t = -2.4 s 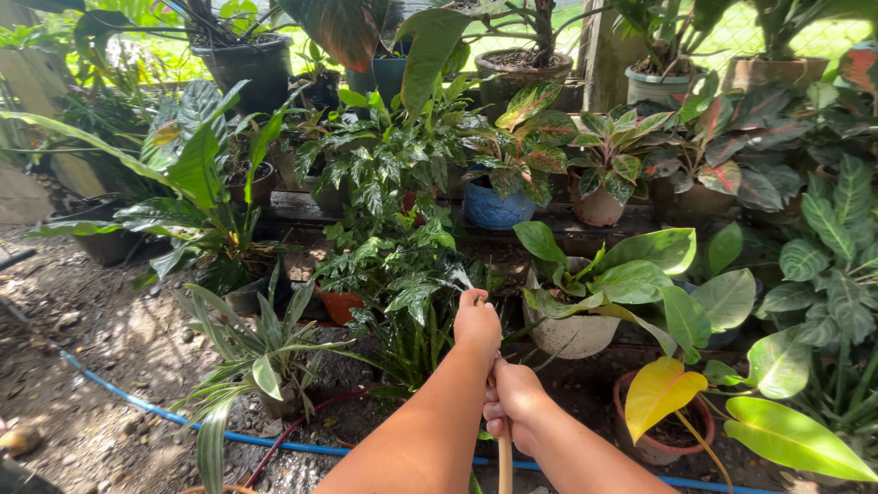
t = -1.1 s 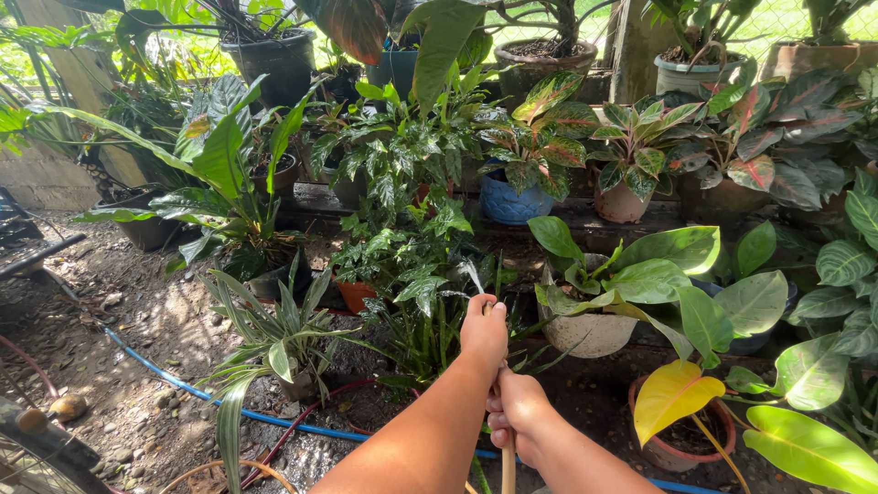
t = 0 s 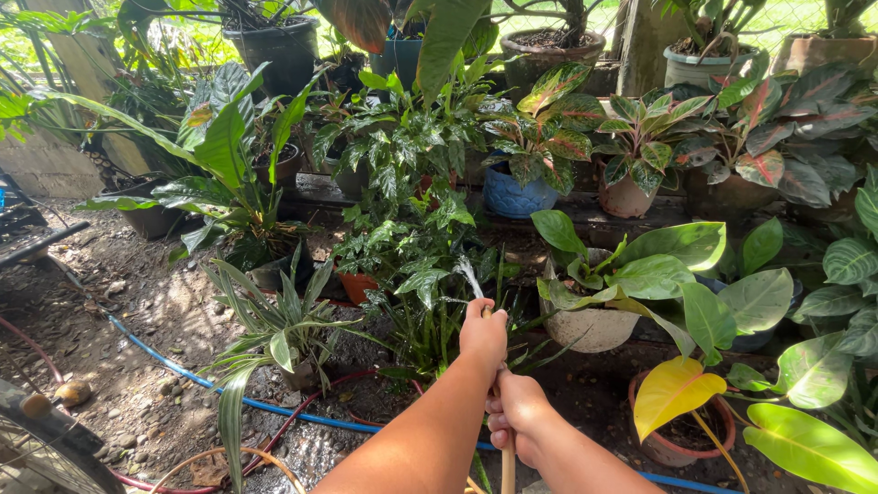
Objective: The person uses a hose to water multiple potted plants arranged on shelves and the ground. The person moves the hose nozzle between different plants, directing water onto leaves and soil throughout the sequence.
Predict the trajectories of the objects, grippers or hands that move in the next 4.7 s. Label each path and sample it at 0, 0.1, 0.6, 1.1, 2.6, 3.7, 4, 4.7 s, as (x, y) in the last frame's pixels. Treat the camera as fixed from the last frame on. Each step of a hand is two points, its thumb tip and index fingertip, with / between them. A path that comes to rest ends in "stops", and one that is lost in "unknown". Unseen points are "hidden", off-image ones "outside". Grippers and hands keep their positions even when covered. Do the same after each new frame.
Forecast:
right hand: (499, 363)/(495, 391) (498, 362)/(496, 392) (501, 364)/(495, 392) (505, 370)/(504, 391) (507, 347)/(499, 372) (504, 358)/(490, 353) (507, 346)/(509, 310) (505, 354)/(505, 314)

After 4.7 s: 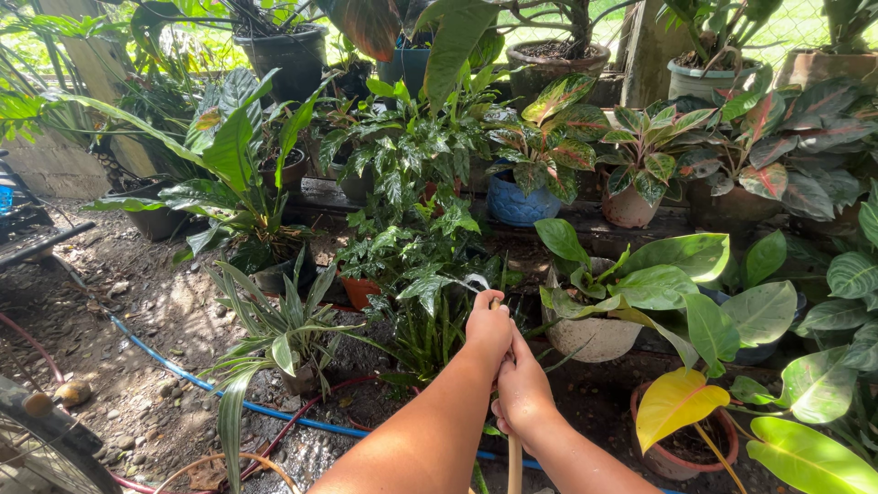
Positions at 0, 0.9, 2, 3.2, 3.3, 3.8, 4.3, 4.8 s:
tan garden hose: (514, 456) (521, 453) (539, 411) (528, 322) (528, 322) (515, 322) (511, 318) (504, 325)
left hand: (503, 307)/(502, 296) (521, 297)/(520, 287) (559, 231)/(561, 216) (557, 183)/(556, 172) (547, 186)/(548, 175) (545, 188)/(540, 159) (541, 187)/(544, 170) (529, 203)/(529, 188)
right hand: (506, 358)/(506, 319) (517, 349)/(523, 313) (540, 285)/(557, 251) (518, 213)/(529, 188) (516, 218)/(525, 195) (509, 214)/(523, 198) (506, 216)/(515, 209) (492, 227)/(487, 230)

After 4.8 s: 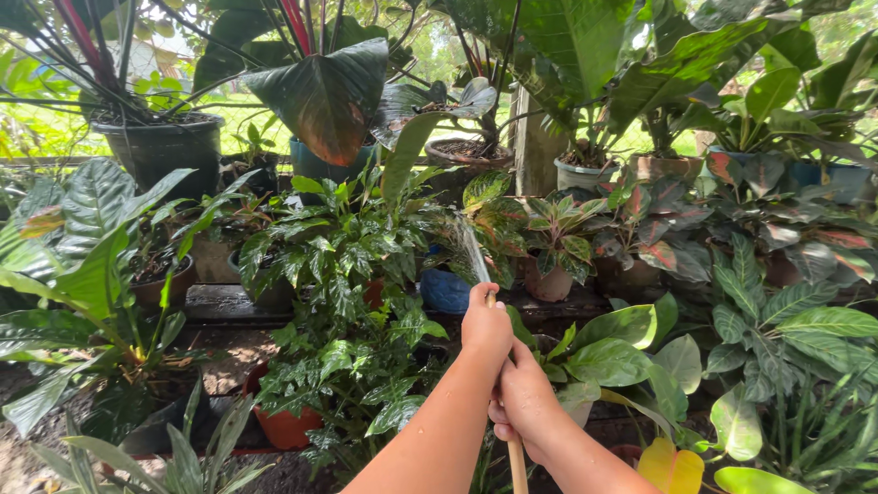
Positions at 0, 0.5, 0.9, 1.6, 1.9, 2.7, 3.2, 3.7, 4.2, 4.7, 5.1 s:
tan garden hose: (516, 456) (510, 459) (517, 453) (508, 462) (512, 462) (554, 412) (559, 419) (534, 416) (505, 417) (492, 415) (480, 392)
left hand: (500, 305)/(495, 288) (498, 304)/(496, 289) (524, 292)/(524, 275) (499, 316)/(499, 302) (508, 317)/(508, 303) (531, 280)/(526, 266) (515, 297)/(506, 284) (506, 297)/(502, 285) (488, 301)/(486, 289) (481, 293)/(479, 281) (477, 280)/(478, 270)
right hand: (496, 346)/(483, 347) (492, 344)/(479, 342) (513, 332)/(497, 333) (490, 354)/(478, 367) (496, 356)/(483, 364) (538, 308)/(522, 323) (536, 324)/(526, 338) (519, 319)/(504, 328) (488, 326)/(477, 333) (475, 323)/(468, 343) (470, 316)/(456, 331)

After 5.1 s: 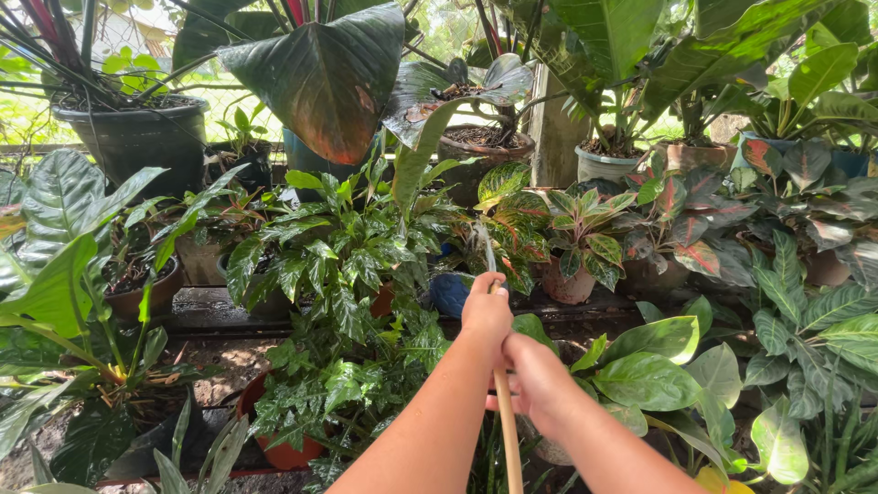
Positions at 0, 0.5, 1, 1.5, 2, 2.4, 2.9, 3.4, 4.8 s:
left hand: (504, 288)/(504, 277) (506, 295)/(511, 286) (509, 306)/(511, 296) (513, 304)/(515, 293) (510, 299)/(513, 285) (502, 292)/(494, 273) (501, 296)/(504, 290) (511, 296)/(514, 289) (498, 288)/(506, 280)
right hand: (502, 337)/(485, 354) (491, 297)/(481, 319) (492, 306)/(483, 324) (495, 302)/(488, 320) (491, 298)/(486, 315) (499, 285)/(488, 297) (499, 293)/(487, 313) (501, 296)/(490, 315) (499, 289)/(487, 301)

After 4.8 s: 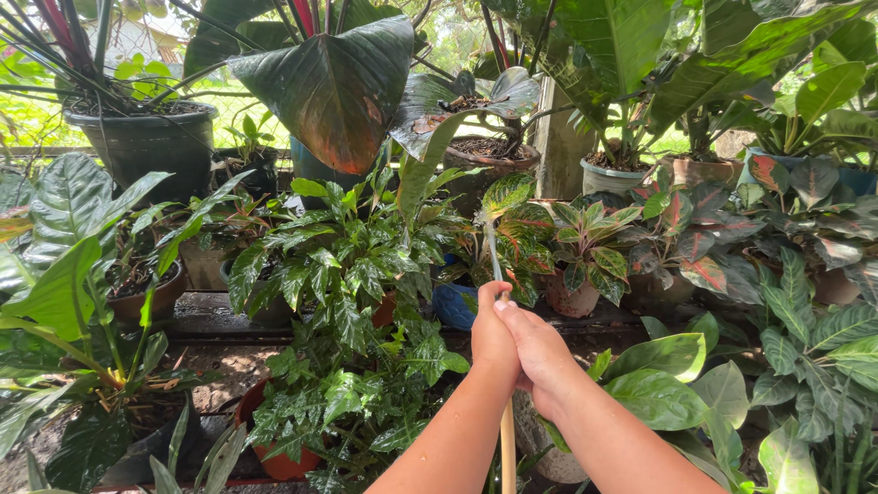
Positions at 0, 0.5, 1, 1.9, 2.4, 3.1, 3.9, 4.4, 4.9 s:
tan garden hose: (508, 434) (501, 457) (520, 443) (517, 457) (501, 426) (520, 448) (539, 450) (552, 456) outside
left hand: (504, 302)/(512, 293) (492, 329)/(504, 332) (534, 303)/(541, 293) (531, 331)/(538, 329) (502, 301)/(500, 291) (515, 296)/(512, 285) (546, 289)/(525, 281) (560, 294)/(537, 283) (605, 359)/(586, 340)
right hand: (505, 304)/(493, 315) (493, 335)/(482, 357) (531, 305)/(519, 316) (531, 333)/(514, 355) (509, 341)/(487, 358) (511, 352)/(509, 360) (525, 345)/(522, 354) (540, 346)/(534, 358) (584, 407)/(577, 411)

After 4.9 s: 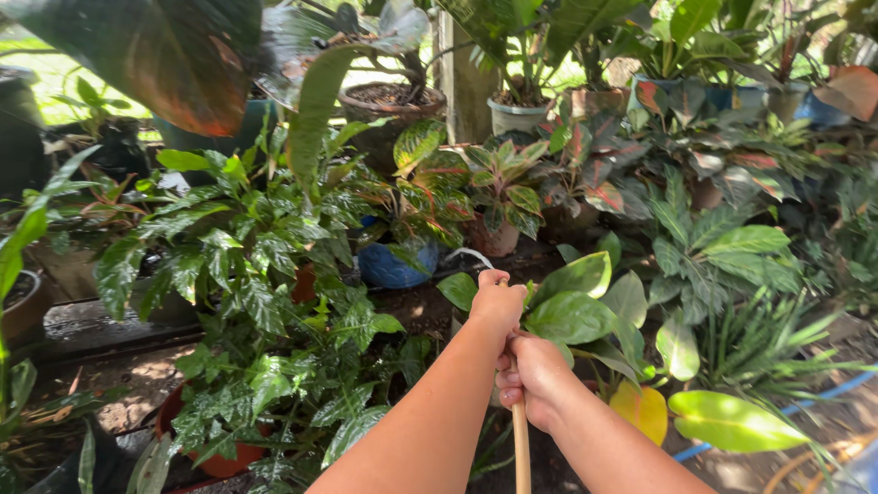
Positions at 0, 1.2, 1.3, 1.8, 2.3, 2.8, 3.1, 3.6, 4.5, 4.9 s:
tan garden hose: (520, 431) outside outside outside outside outside outside outside outside outside
left hand: (522, 292)/(504, 278) (595, 355)/(587, 334) (613, 362)/(605, 340) (660, 394)/(646, 374) (674, 434)/(642, 405) (623, 450)/(597, 436) (578, 487)/(555, 471) outside outside outside
right hand: (506, 340)/(500, 345) (585, 413)/(591, 434) (601, 424)/(607, 445) (660, 485)/outside outside outside outside outside outside outside

